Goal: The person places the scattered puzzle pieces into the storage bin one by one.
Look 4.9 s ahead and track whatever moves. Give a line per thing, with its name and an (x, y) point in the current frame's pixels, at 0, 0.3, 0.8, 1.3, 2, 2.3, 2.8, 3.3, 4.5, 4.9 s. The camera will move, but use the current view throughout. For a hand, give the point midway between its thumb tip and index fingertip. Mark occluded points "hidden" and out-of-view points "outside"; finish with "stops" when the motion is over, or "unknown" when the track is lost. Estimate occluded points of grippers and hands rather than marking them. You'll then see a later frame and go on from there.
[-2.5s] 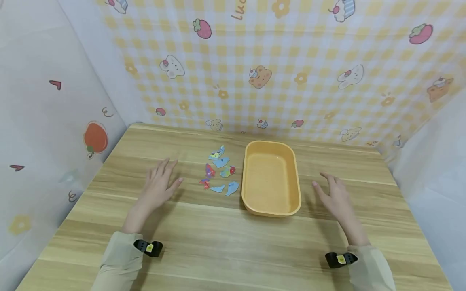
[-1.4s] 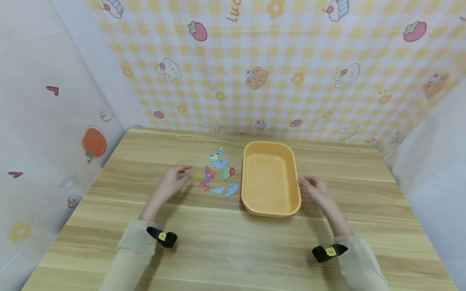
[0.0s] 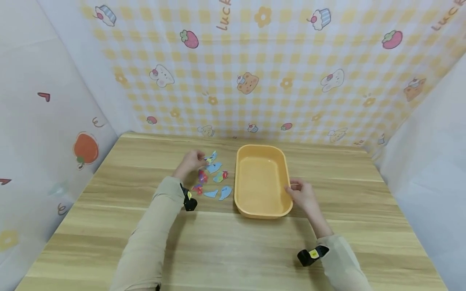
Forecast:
blue and yellow patterned puzzle piece: (210, 158) (211, 157) (211, 158) (212, 157) (212, 158) (210, 158) (209, 155) (214, 152) (242, 147) (256, 150)
left hand: (202, 160) (206, 161) (206, 163) (206, 162) (203, 159) (202, 158) (201, 154) (207, 151) (234, 146) (246, 148)

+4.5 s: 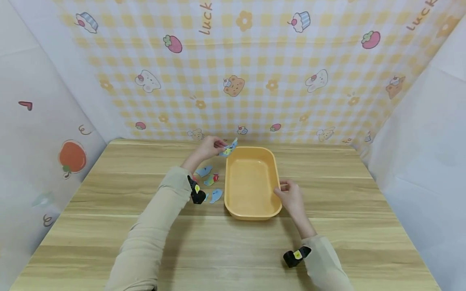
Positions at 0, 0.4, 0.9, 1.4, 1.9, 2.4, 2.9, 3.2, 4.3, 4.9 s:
blue and yellow patterned puzzle piece: (229, 149) (243, 151) (254, 158) (256, 165) stops
left hand: (223, 148) (235, 150) (246, 156) (249, 161) (246, 161) (251, 160) (233, 146) (214, 152) (200, 174) (201, 172)

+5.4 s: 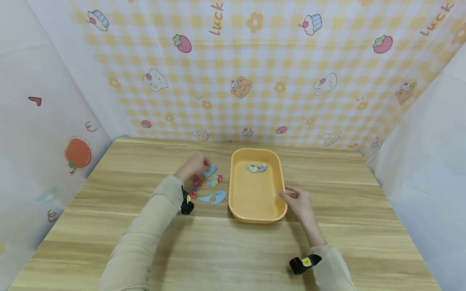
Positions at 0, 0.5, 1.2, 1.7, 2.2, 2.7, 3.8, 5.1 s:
light blue puzzle piece with a dark dot: (211, 170) (217, 160) (234, 150) (244, 156) (247, 169) (246, 174) stops
left hand: (209, 170) (214, 158) (230, 146) (243, 153) (247, 160) (242, 165) (243, 166) (215, 179)

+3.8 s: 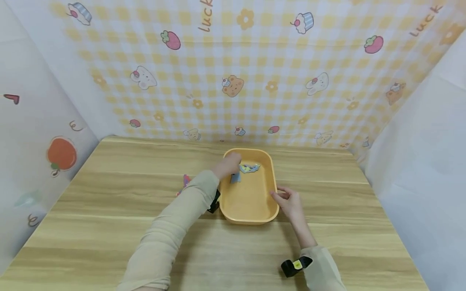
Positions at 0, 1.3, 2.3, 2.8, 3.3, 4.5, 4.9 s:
green puzzle piece with a red flower: (207, 181) (207, 181) (209, 182) (209, 179) (212, 169) (242, 163) (253, 166)
left hand: (235, 166) (206, 180) (207, 182) (205, 184) (209, 175) (240, 168) (247, 171)

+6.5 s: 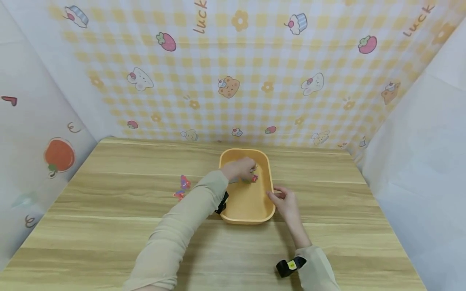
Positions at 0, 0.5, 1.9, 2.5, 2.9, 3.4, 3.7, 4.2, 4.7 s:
left hand: (249, 176) (241, 162) (182, 180) (181, 184) (181, 186) (182, 184) stops

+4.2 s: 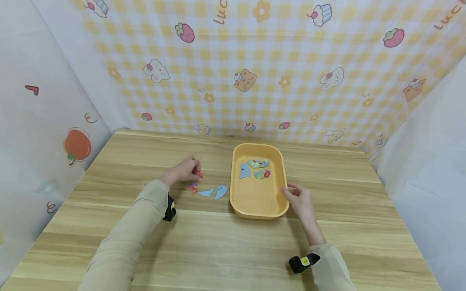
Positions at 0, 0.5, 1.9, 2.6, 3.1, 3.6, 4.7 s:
purple and pink puzzle piece: (197, 172) (197, 171) (220, 160) (248, 166) (251, 183) (247, 189) (242, 190)
left hand: (196, 178) (197, 177) (222, 164) (249, 172) (248, 191) (242, 197) (226, 158)

